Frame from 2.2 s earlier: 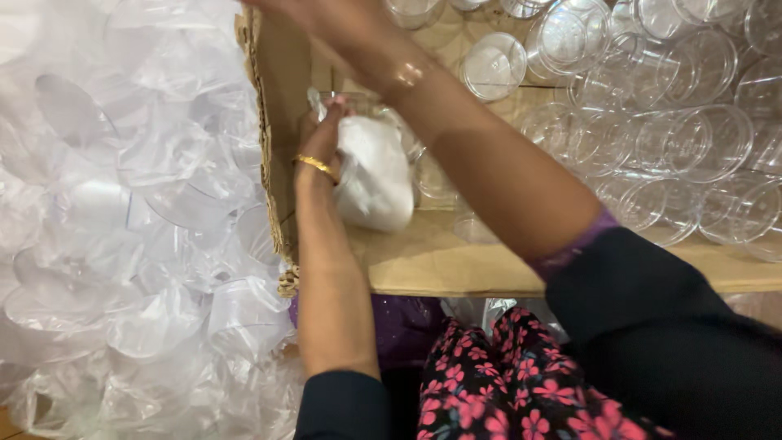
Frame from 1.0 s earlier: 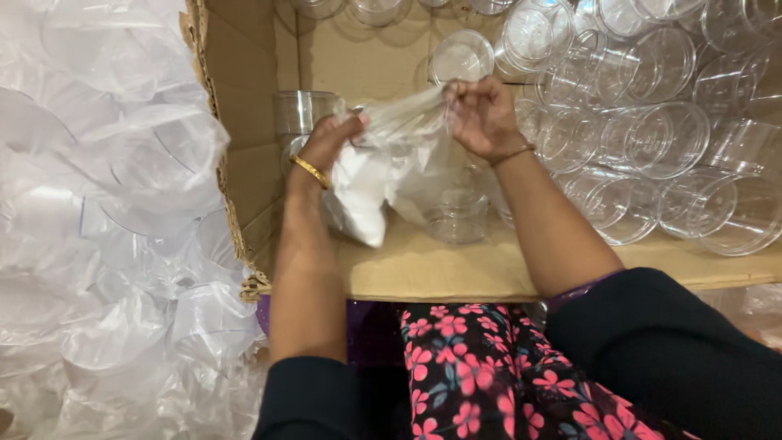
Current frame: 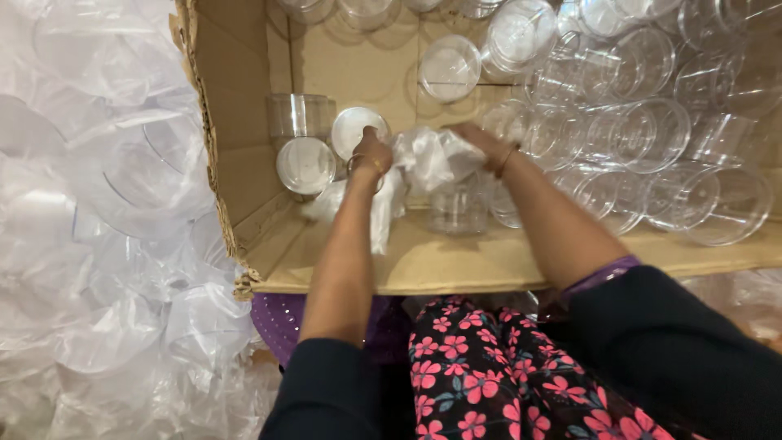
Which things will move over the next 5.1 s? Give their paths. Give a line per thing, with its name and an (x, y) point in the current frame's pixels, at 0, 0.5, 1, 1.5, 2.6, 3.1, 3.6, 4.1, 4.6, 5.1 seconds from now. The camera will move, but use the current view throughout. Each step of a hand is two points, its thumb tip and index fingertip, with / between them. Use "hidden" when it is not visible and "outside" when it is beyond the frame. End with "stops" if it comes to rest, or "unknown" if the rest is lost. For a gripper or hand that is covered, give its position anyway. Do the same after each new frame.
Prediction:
bunch of white plastic bags: (367, 208) (411, 211) (403, 221) (386, 179) hidden (381, 175) (383, 185) (380, 172) (367, 172) (348, 176)
thin translucent plastic bag: (434, 159) (451, 135) (446, 150) (435, 146) (77, 13) (71, 16) (71, 16) (71, 16) hidden hidden
clear round plastic container: (434, 171) (453, 162) (453, 172) (435, 138) (82, 20) (69, 19) (69, 19) (69, 19) hidden hidden
thin translucent plastic bag: hidden hidden hidden hidden hidden hidden (395, 154) (405, 151) (432, 141) (447, 101)
left hand: (384, 143)/(375, 125) (416, 158)/(415, 155) (418, 156)/(416, 154) (395, 80)/(393, 82) (388, 85)/(380, 86) (346, 78)/(362, 93) (386, 109)/(390, 104) (357, 97)/(361, 112) (405, 89)/(400, 77) (406, 109)/(410, 93)
right hand: (434, 129)/(423, 124) (484, 136)/(478, 134) (470, 137)/(463, 139) (462, 75)/(427, 95) (135, 71)/(102, 23) (384, 121)/(384, 117) (411, 108)/(405, 113) (438, 88)/(437, 93) (479, 89)/(477, 88) (463, 116)/(459, 82)

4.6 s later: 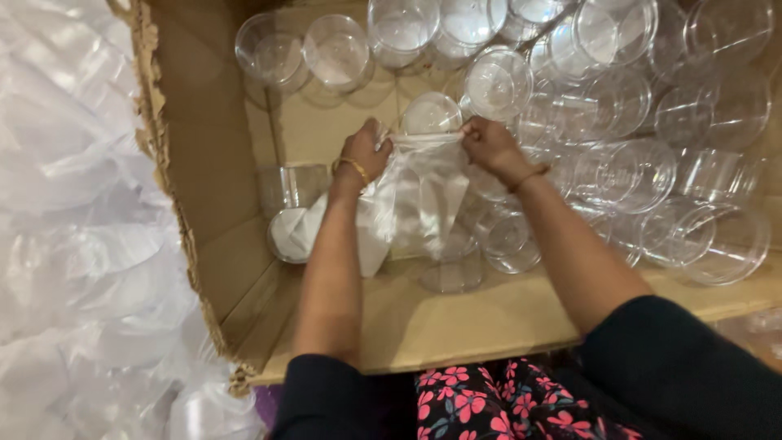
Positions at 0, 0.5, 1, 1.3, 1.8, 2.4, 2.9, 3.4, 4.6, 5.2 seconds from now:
bunch of white plastic bags: (360, 226) (342, 231) (329, 231) (351, 216) (389, 212) (385, 216) (381, 236) (337, 272) (388, 225) (378, 248)
thin translucent plastic bag: (422, 189) (432, 149) (411, 147) (410, 132) (409, 119) (428, 155) (411, 176) (370, 245) hidden hidden
clear round plastic container: (433, 119) (433, 119) (396, 141) (394, 139) (393, 137) (385, 138) (386, 165) (374, 267) hidden hidden
left hand: (389, 141)/(383, 131) (392, 159)/(394, 142) (364, 151)/(362, 135) (357, 136)/(359, 127) (359, 123)/(351, 127) (330, 123)/(341, 119) (337, 146)/(346, 141) (327, 140)/(338, 138) (361, 158)/(358, 150) (341, 173)/(354, 172)
right hand: (463, 137)/(460, 135) (450, 164)/(442, 133) (416, 171)/(412, 136) (416, 137)/(415, 120) (405, 124)/(402, 116) (424, 92)/(420, 77) (425, 118)/(422, 114) (370, 193)/(366, 200) (395, 165)/(392, 166) (457, 136)/(457, 150)

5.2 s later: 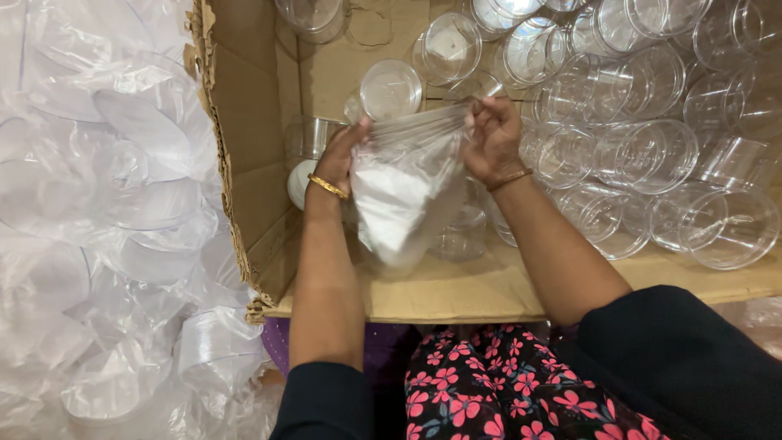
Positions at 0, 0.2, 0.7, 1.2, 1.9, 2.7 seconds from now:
bunch of white plastic bags: (391, 205) (382, 211) (358, 177) (355, 203) (396, 221) (388, 180)
thin translucent plastic bag: (415, 165) (431, 163) (464, 165) (432, 160) (458, 182) (264, 113)
clear round plastic container: (477, 92) (477, 92) (477, 92) (436, 126) (468, 184) (264, 106)
left hand: (363, 124)/(375, 126) (387, 133)/(383, 136) (437, 106)/(438, 104) (390, 112)/(381, 91) (424, 171)/(415, 142) (366, 95)/(372, 88)
right hand: (485, 98)/(484, 113) (483, 112)/(476, 115) (509, 104)/(511, 97) (471, 116)/(453, 86) (464, 143)/(464, 141) (266, 5)/(277, 55)

